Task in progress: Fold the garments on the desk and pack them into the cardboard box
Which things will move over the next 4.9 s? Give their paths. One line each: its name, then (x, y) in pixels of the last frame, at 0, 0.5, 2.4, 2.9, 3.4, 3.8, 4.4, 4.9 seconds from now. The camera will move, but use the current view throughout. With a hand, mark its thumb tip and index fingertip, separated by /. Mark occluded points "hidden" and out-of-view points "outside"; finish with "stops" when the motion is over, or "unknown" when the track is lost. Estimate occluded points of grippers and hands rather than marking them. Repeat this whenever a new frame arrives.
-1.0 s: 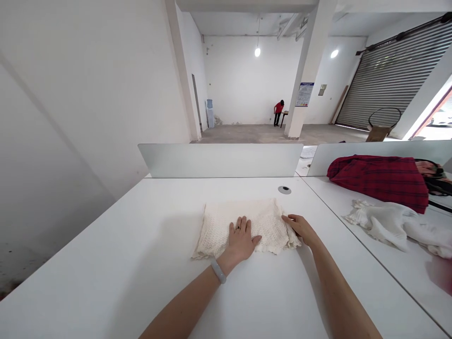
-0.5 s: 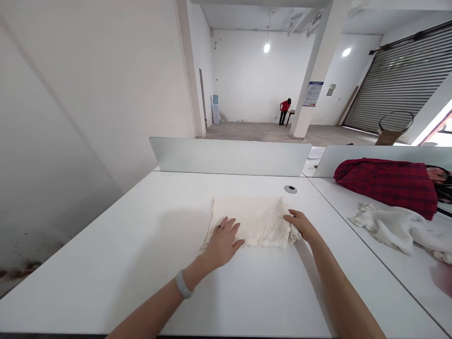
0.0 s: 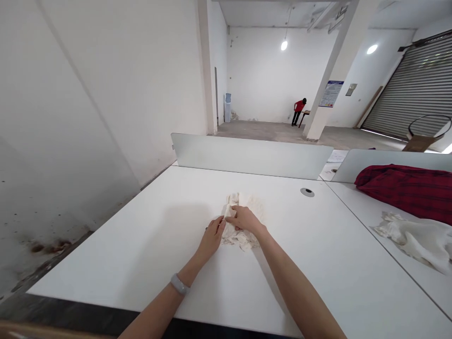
cream textured garment: (244, 223) (246, 221) (231, 273) (198, 306) outside hidden hidden hidden
left hand: (224, 221)/(226, 217) (230, 230)/(230, 223) (167, 306)/(168, 284) outside/(214, 312) outside unknown
right hand: (231, 216)/(232, 211) (262, 207)/(257, 204) (240, 236)/(244, 236) unknown

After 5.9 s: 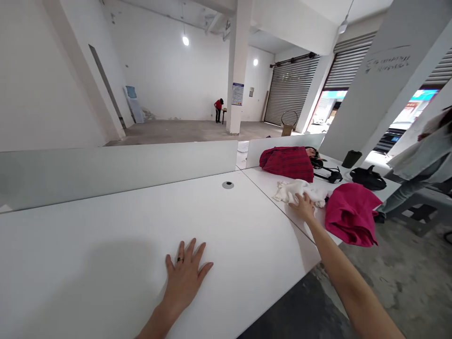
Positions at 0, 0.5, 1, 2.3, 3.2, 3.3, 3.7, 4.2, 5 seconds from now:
white ribbed top with blue trim: (298, 193) (234, 207) (176, 248) (166, 248) (122, 311) (129, 309) hidden (167, 294) (178, 260)
left hand: (208, 261)/(204, 244) (202, 251)/(192, 230) (180, 251)/(182, 234) (105, 138)/(92, 126) outside outside/(115, 337) outside/(3, 327) (93, 204)/(100, 197) (125, 238)/(124, 228)
right hand: (292, 204)/(295, 197) (243, 188)/(239, 191) (207, 238)/(202, 218) unknown

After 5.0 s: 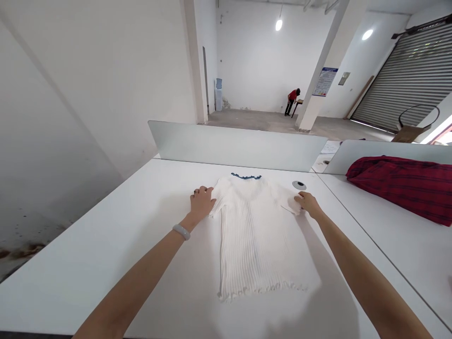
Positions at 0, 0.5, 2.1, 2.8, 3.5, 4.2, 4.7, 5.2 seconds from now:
white ribbed top with blue trim: (257, 235) (253, 246) (273, 243) (257, 220) (253, 238) (253, 246) (257, 245) (259, 249)
left hand: (217, 198)/(216, 191) (250, 192)/(248, 192) (207, 154)/(210, 148) (257, 278)/(259, 268) (274, 329)/(286, 314) (307, 287)/(318, 275) (315, 259)/(309, 238) (245, 226)/(247, 219)
right hand: (295, 198)/(294, 198) (259, 199)/(256, 194) (306, 146)/(300, 142) (302, 266)/(292, 253) (318, 233)/(316, 241) (316, 211)/(319, 217) (309, 199)/(308, 197) (262, 200)/(258, 198)

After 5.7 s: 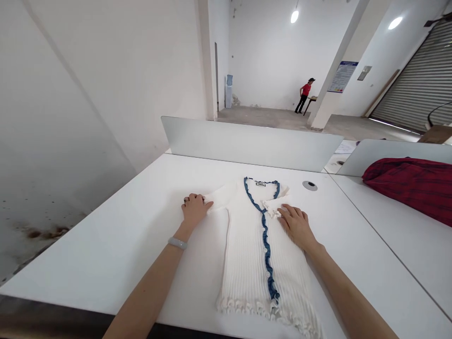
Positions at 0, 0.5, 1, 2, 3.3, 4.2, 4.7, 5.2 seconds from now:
white ribbed top with blue trim: (264, 247) (268, 247) (266, 248) (269, 250) (271, 274) (267, 227) (265, 228) (263, 222)
left hand: (211, 202)/(204, 202) (266, 195)/(264, 191) (260, 218)/(258, 206) (218, 310)/(227, 321) (220, 330)/(242, 336) (245, 223)/(241, 200) (240, 216)/(236, 200) (231, 204)/(238, 200)
right hand: (283, 218)/(278, 211) (285, 217)/(280, 209) (279, 221)/(276, 206) (320, 333)/(312, 335) (353, 323)/(338, 318) (291, 213)/(297, 197) (289, 216)/(289, 211) (289, 205)/(287, 200)

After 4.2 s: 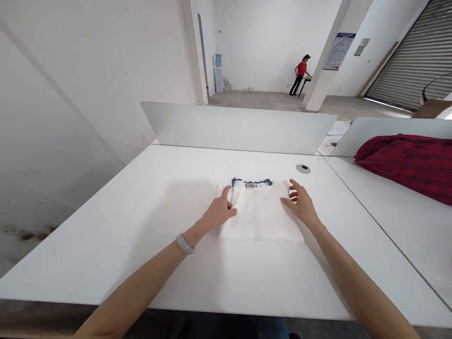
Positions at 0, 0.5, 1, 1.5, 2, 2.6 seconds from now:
white ribbed top with blue trim: (258, 213) (257, 213) (255, 207) (254, 208) (256, 211) (240, 211)
left hand: (236, 211)/(231, 188) (231, 204)/(227, 188) (222, 193)/(229, 188) (221, 203)/(210, 195) (237, 210)/(236, 205) (228, 200)/(235, 201)
right hand: (282, 197)/(288, 181) (280, 200)/(281, 195) (280, 190)/(279, 185) (286, 200)/(296, 211) (287, 205)/(291, 208) (236, 213)/(236, 198)

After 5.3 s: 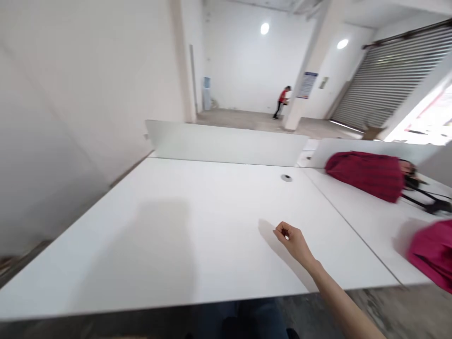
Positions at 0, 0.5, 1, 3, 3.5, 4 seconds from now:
magenta garment: (434, 252) outside (381, 241) hidden outside outside
right hand: (276, 231)/(281, 239) (434, 243)/outside (333, 231)/(318, 222) unknown

